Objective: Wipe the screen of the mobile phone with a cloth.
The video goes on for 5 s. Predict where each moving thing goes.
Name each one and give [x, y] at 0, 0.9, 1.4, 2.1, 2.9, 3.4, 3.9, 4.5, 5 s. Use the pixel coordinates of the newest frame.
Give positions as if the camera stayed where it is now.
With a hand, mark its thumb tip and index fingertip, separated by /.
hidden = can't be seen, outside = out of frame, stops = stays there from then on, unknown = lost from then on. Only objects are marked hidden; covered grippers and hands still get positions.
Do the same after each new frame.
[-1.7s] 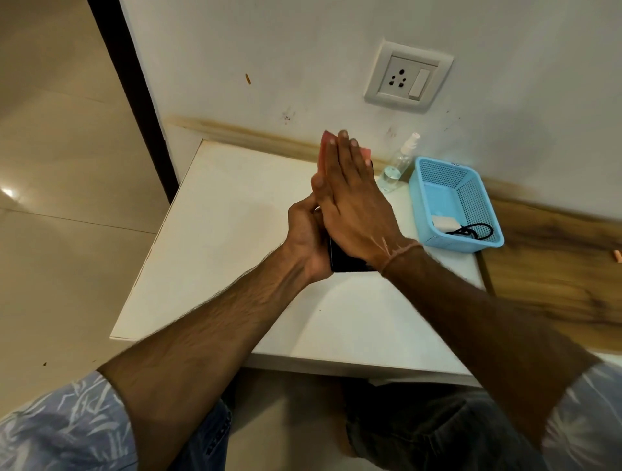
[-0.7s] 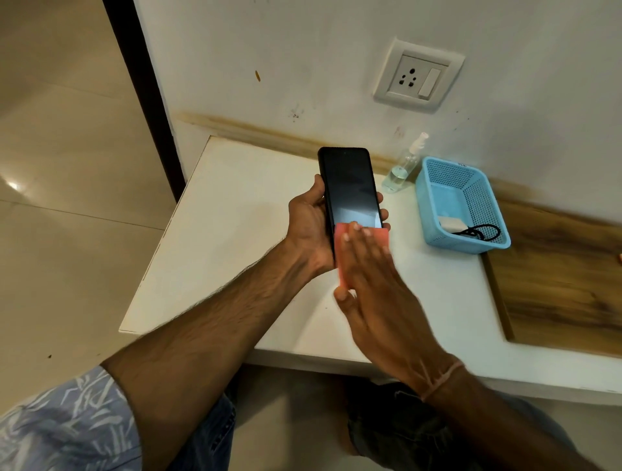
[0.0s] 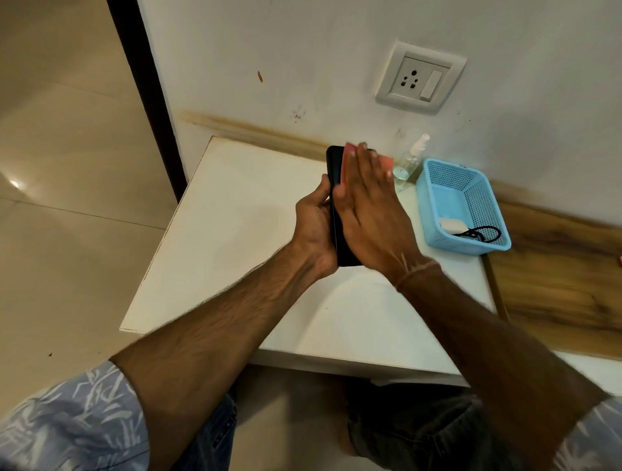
black smartphone: [352, 207] [359, 214] [360, 212] [361, 215] [370, 225] [369, 224] [368, 223] [366, 221] [365, 218]
orange-red cleaning cloth: [365, 172] [374, 154] [363, 260] [358, 219] [372, 170] [383, 173] [381, 170] [385, 172] [373, 208]
left hand: [328, 179]/[365, 189] [333, 182]/[370, 191] [335, 181]/[377, 199] [333, 183]/[376, 199] [355, 185]/[398, 212] [351, 185]/[398, 212] [352, 184]/[398, 209] [346, 184]/[392, 204] [338, 186]/[376, 199]
right hand: [341, 188]/[356, 150] [346, 168]/[365, 131] [333, 291]/[346, 242] [348, 232]/[352, 192] [370, 169]/[363, 163] [373, 172]/[369, 168] [376, 171]/[364, 170] [382, 183]/[379, 142] [361, 229]/[370, 183]

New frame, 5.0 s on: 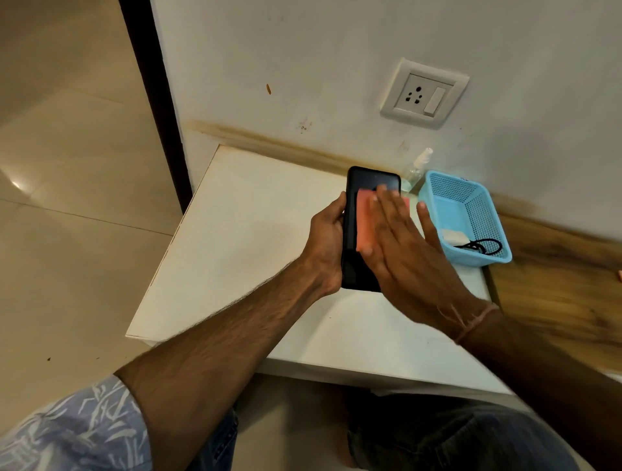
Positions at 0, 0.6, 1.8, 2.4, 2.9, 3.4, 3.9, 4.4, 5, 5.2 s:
black smartphone: [370, 229] [371, 226] [370, 233] [365, 220] [366, 230] [375, 240] [361, 227] [368, 230] [358, 220] [358, 220]
orange-red cleaning cloth: [379, 220] [362, 264] [388, 188] [374, 242] [360, 231] [375, 196] [356, 276] [371, 177] [370, 282] [381, 269]
left hand: [345, 197]/[382, 211] [347, 192]/[388, 215] [350, 198]/[382, 210] [344, 188]/[380, 209] [350, 195]/[389, 217] [358, 199]/[390, 216] [345, 196]/[387, 216] [354, 194]/[387, 210] [336, 190]/[383, 207] [338, 190]/[384, 209]
right hand: [368, 241]/[376, 195] [332, 294]/[354, 247] [371, 207]/[396, 170] [365, 277]/[380, 229] [348, 263]/[351, 222] [356, 217]/[369, 175] [344, 307]/[345, 261] [359, 193]/[367, 152] [367, 316]/[360, 263] [380, 293]/[371, 247]

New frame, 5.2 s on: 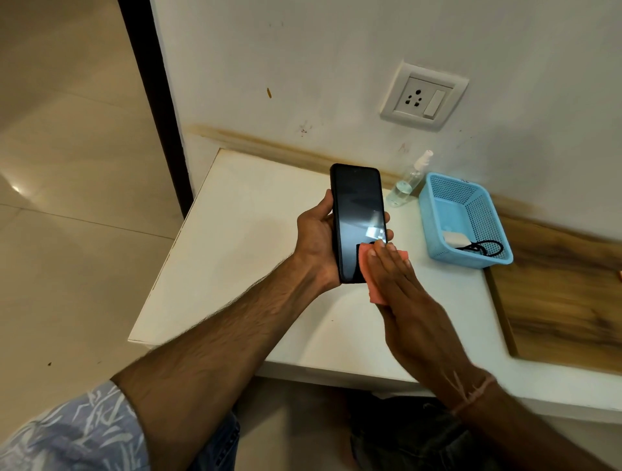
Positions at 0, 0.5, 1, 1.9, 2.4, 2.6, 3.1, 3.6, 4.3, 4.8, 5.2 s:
black smartphone: [360, 223] [363, 230] [364, 235] [363, 232] [372, 239] [370, 241] [372, 237] [365, 233] [365, 236] [365, 235] [359, 231]
orange-red cleaning cloth: [383, 272] [381, 265] [364, 250] [359, 261] [390, 196] [373, 218] [398, 236] [364, 285] [363, 195] [388, 193] [361, 277]
left hand: [339, 193]/[385, 211] [341, 200]/[385, 216] [342, 205]/[386, 223] [344, 201]/[385, 220] [350, 204]/[387, 216] [350, 205]/[387, 221] [348, 203]/[387, 220] [341, 202]/[384, 222] [346, 198]/[379, 209] [343, 199]/[377, 212] [338, 199]/[379, 219]
right hand: [382, 296]/[373, 250] [379, 276]/[370, 238] [357, 278]/[353, 235] [351, 289]/[348, 248] [377, 213]/[385, 177] [361, 239]/[361, 202] [387, 249]/[391, 210] [354, 312]/[351, 267] [350, 213]/[354, 173] [370, 206]/[381, 168] [353, 302]/[346, 260]

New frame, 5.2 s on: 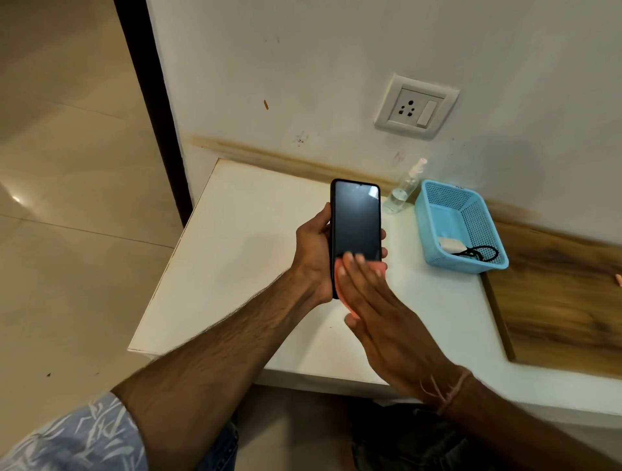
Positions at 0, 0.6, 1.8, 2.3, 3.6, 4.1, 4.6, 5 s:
orange-red cleaning cloth: [358, 284] [363, 208] [380, 277] [357, 210] [377, 291] [361, 277] [367, 196] [375, 282]
right hand: [350, 308]/[344, 267] [349, 231]/[352, 194] [372, 301]/[366, 258] [341, 240]/[342, 202] [368, 319]/[357, 277] [342, 297]/[341, 255] [348, 215]/[352, 177] [363, 307]/[357, 265]

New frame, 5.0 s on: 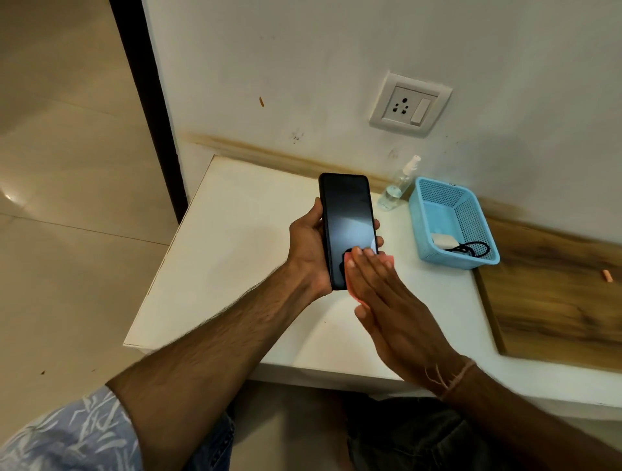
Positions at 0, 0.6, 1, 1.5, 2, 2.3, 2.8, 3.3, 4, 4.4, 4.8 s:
black smartphone: [350, 230] [349, 233] [358, 231] [356, 234] [352, 233] [353, 232] [344, 237] [346, 244] [348, 246] [347, 247] [343, 245]
orange-red cleaning cloth: [367, 276] [375, 250] [355, 258] [371, 182] [350, 269] [376, 286] [399, 264] [390, 213] [382, 220] [397, 227] [397, 227]
left hand: [323, 202]/[368, 218] [324, 201]/[368, 216] [336, 203]/[379, 224] [334, 201]/[369, 210] [330, 202]/[375, 220] [327, 203]/[376, 220] [316, 208]/[365, 222] [323, 213]/[363, 227] [324, 214]/[365, 228] [324, 213]/[361, 229] [321, 210]/[355, 226]
right hand: [356, 300]/[350, 259] [361, 274]/[364, 234] [334, 280]/[336, 241] [355, 196]/[362, 159] [338, 296]/[332, 254] [369, 312]/[361, 269] [410, 272]/[394, 256] [394, 215]/[386, 207] [379, 228]/[377, 221] [377, 218]/[375, 221] [387, 220]/[364, 222]

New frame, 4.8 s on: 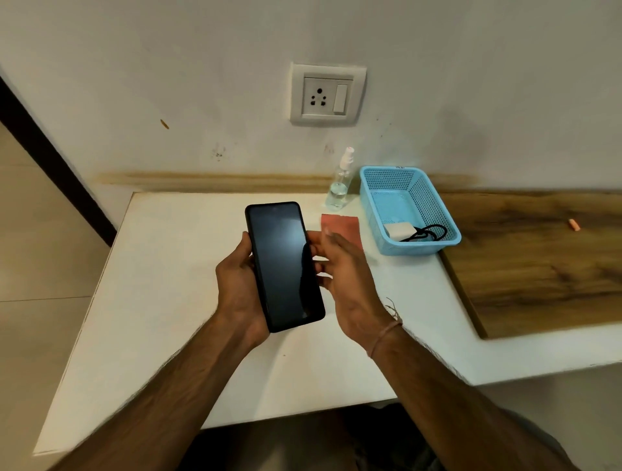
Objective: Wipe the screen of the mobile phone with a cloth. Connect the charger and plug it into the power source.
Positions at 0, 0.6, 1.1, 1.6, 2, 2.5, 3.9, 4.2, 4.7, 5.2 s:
black smartphone: [285, 266] [286, 262] [290, 260] [293, 257] [295, 254] [291, 254] [283, 270] [283, 281] stops
left hand: [249, 234]/[295, 241] [250, 229]/[291, 234] [252, 227]/[291, 232] [251, 223]/[293, 228] [247, 219]/[294, 225] [247, 219]/[293, 225] [260, 256]/[262, 249] [272, 256]/[253, 243] [395, 227]/[398, 214] [401, 236]/[391, 226]
right hand: [323, 229]/[299, 236] [317, 242]/[288, 252] [321, 242]/[294, 245] [326, 241]/[297, 240] [332, 243]/[297, 237] [324, 241]/[294, 240] [306, 256]/[302, 255] [310, 253]/[309, 245] [438, 226]/[418, 209] [419, 231]/[414, 228]

